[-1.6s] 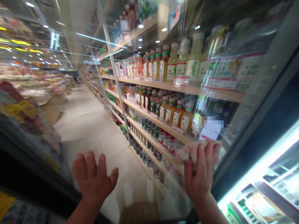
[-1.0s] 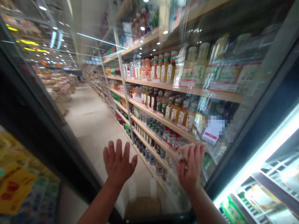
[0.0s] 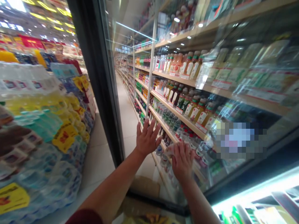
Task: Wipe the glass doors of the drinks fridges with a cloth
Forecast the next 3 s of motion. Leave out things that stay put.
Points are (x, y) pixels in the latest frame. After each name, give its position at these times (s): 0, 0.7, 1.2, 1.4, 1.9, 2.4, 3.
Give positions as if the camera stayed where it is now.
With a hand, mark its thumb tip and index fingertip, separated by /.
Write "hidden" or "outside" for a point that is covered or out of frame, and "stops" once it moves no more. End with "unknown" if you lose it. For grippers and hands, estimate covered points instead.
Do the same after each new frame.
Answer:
pale beige cleaning cloth: (178, 150) (227, 140) (245, 152) (233, 162) (223, 151) (213, 138) (205, 93)
left hand: (162, 136)/(160, 123) (161, 136)/(160, 123) (161, 135)/(158, 122) (161, 136)/(158, 122) (163, 137)/(157, 122) (157, 131)/(157, 119) (151, 114)/(151, 97)
right hand: (177, 150)/(182, 141) (216, 146)/(237, 138) (233, 156)/(256, 150) (227, 162)/(247, 157) (216, 156)/(229, 145) (204, 145)/(213, 133) (188, 106)/(205, 85)

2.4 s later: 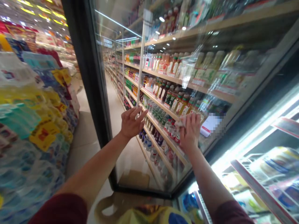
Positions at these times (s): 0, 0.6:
pale beige cleaning cloth: (187, 121) (178, 84)
left hand: (144, 119)/(144, 109) (138, 103)/(137, 88)
right hand: (181, 128)/(187, 116) (167, 95)/(177, 78)

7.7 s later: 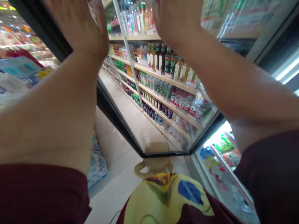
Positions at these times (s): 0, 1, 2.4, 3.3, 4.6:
pale beige cleaning cloth: (136, 23) (117, 4) outside (237, 52) (157, 98)
left hand: outside/(103, 34) outside (95, 2)/outside outside (126, 94)/(117, 80)
right hand: (154, 9)/outside (117, 22)/outside (196, 29)/outside (231, 57)/(254, 36) (154, 100)/(150, 88)

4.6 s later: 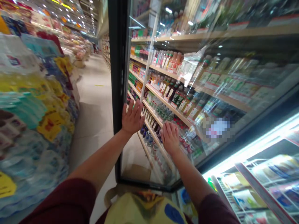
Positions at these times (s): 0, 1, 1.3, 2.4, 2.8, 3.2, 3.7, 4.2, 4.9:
pale beige cleaning cloth: (169, 129) (160, 125) (163, 114) (179, 119) (158, 104) (153, 86) (182, 116) (202, 126) (215, 126)
right hand: (165, 129)/(167, 120) (155, 126)/(154, 117) (157, 118)/(158, 108) (171, 118)/(181, 108) (148, 104)/(153, 92) (143, 95)/(143, 78) (176, 113)/(185, 102) (201, 124)/(212, 116) (209, 128)/(220, 121)

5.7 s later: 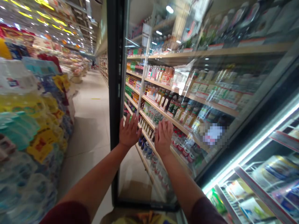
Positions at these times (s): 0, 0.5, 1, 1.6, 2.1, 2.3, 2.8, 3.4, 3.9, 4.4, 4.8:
pale beige cleaning cloth: (163, 128) (144, 128) (130, 116) (130, 113) (134, 107) (147, 135) (144, 133) (158, 143) (157, 140) (152, 136) (143, 117)
left hand: (141, 128)/(138, 117) (145, 136)/(147, 122) (137, 123)/(140, 111) (137, 122)/(135, 110) (142, 118)/(135, 105) (152, 135)/(154, 126) (151, 135)/(152, 125) (163, 143)/(171, 137) (161, 140)/(168, 134) (156, 137)/(162, 128) (153, 127)/(154, 115)
right hand: (157, 132)/(159, 122) (144, 136)/(150, 120) (166, 137)/(167, 129) (166, 138)/(167, 129) (167, 138)/(167, 130) (166, 138)/(166, 130) (180, 144)/(185, 137) stops

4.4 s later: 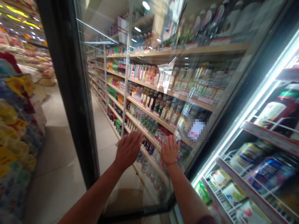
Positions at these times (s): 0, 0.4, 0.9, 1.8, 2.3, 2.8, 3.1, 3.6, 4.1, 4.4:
pale beige cleaning cloth: (130, 141) (118, 121) (115, 115) (113, 116) (108, 113) (105, 118) (118, 138) (117, 140) (122, 135) (127, 131)
left hand: (137, 141)/(141, 130) (132, 131)/(130, 118) (128, 127)/(126, 113) (126, 127)/(123, 112) (123, 125)/(118, 110) (121, 129)/(115, 115) (127, 141)/(128, 130) (127, 145)/(129, 133) (132, 145)/(134, 133) (117, 143)/(120, 123)
right hand: (164, 146)/(167, 138) (164, 146)/(166, 137) (164, 146)/(166, 137) (163, 146)/(167, 138) (164, 146)/(166, 138) (164, 146)/(167, 138) (164, 146)/(167, 139) (164, 147)/(166, 138) (164, 147)/(167, 138) (125, 154)/(129, 140)

